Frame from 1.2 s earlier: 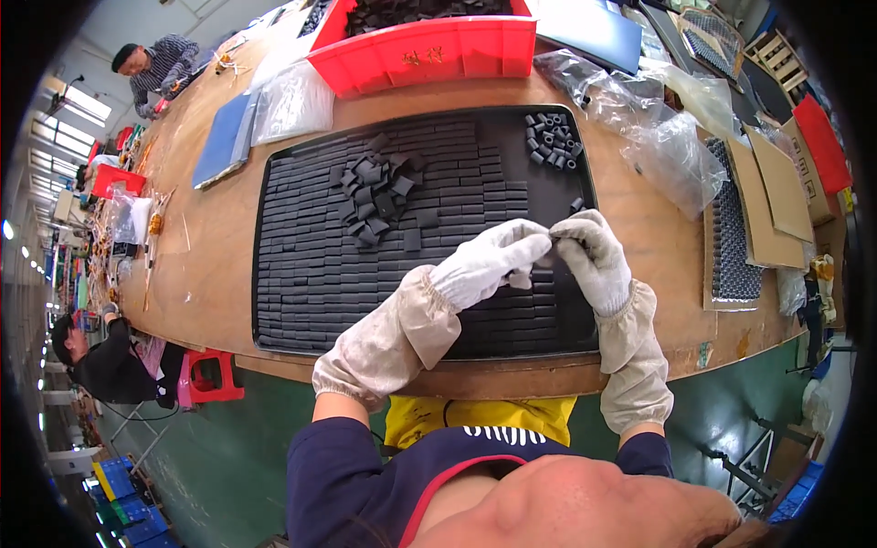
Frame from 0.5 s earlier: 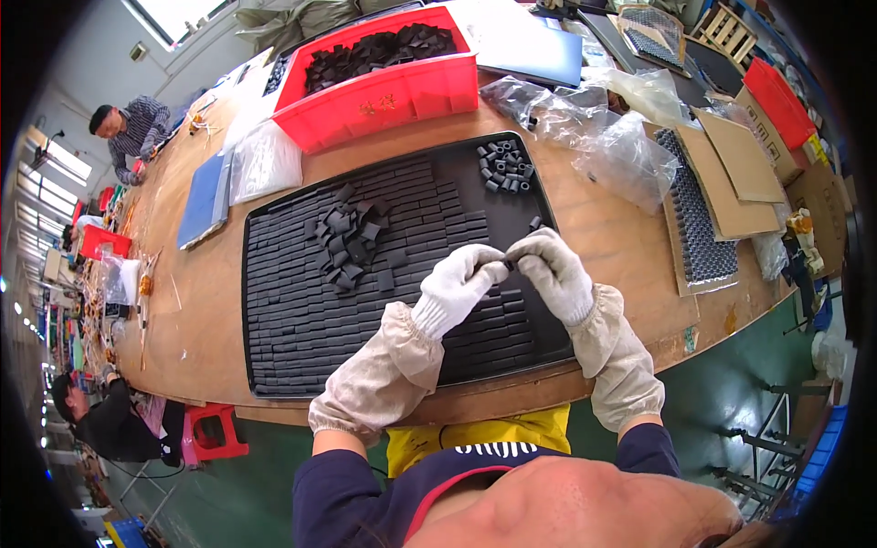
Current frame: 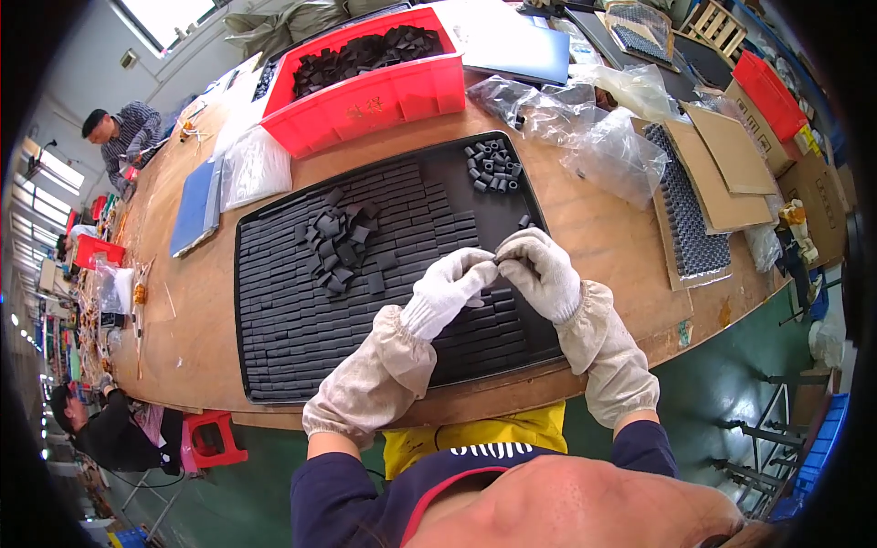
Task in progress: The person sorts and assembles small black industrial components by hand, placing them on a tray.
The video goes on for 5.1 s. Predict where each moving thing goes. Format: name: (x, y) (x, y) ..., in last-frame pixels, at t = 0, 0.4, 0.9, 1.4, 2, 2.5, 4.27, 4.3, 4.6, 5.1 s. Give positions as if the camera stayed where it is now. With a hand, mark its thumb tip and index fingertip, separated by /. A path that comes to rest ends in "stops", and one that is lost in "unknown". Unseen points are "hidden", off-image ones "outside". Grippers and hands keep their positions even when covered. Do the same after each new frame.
small black sleeve component: hidden hidden hidden hidden (475, 250) (490, 275) (500, 263) (501, 263) (501, 268) hidden
left hand: (492, 269)/(495, 265) (495, 278)/(493, 268) (454, 240)/(458, 220) (454, 238)/(469, 225) (463, 246)/(476, 234) (483, 260)/(489, 250) (492, 272)/(493, 265) (493, 272)/(493, 265) (475, 256)/(474, 236) (489, 290)/(514, 274)
right hand: (504, 266)/(505, 257) (510, 278)/(500, 262) (524, 268)/(513, 251) (551, 231)/(551, 219) (530, 262)/(529, 246) (510, 273)/(501, 258) (509, 275)/(504, 254) (510, 274)/(504, 254) (526, 270)/(509, 261) (534, 239)/(531, 210)

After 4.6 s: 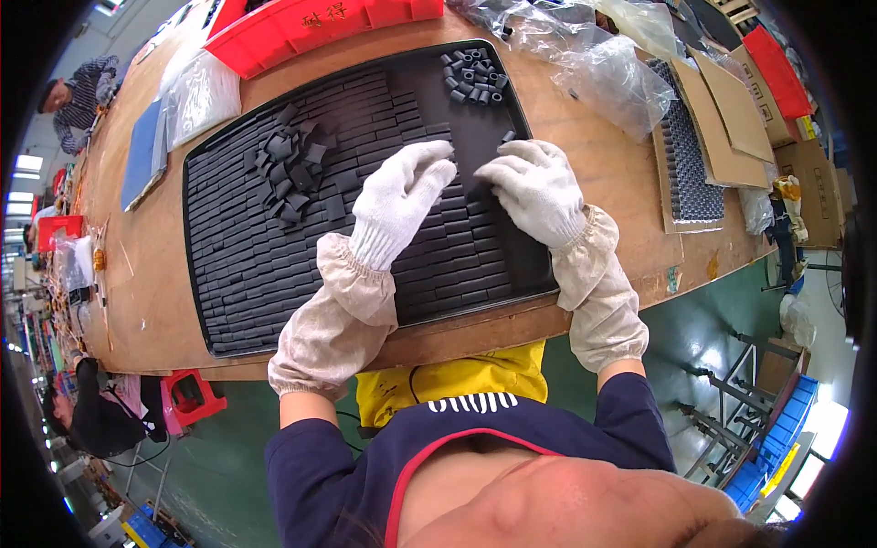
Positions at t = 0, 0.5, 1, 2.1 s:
handful of flat black sleeve components: hidden hidden (318, 137) (449, 170)
left hand: (449, 173)/(448, 151) (464, 212)/(494, 195) (323, 144)/(301, 123) (429, 157)/(451, 147)
right hand: (507, 191)/(488, 180) (517, 158)/(515, 124) (517, 170)/(506, 142) (501, 168)/(494, 152)

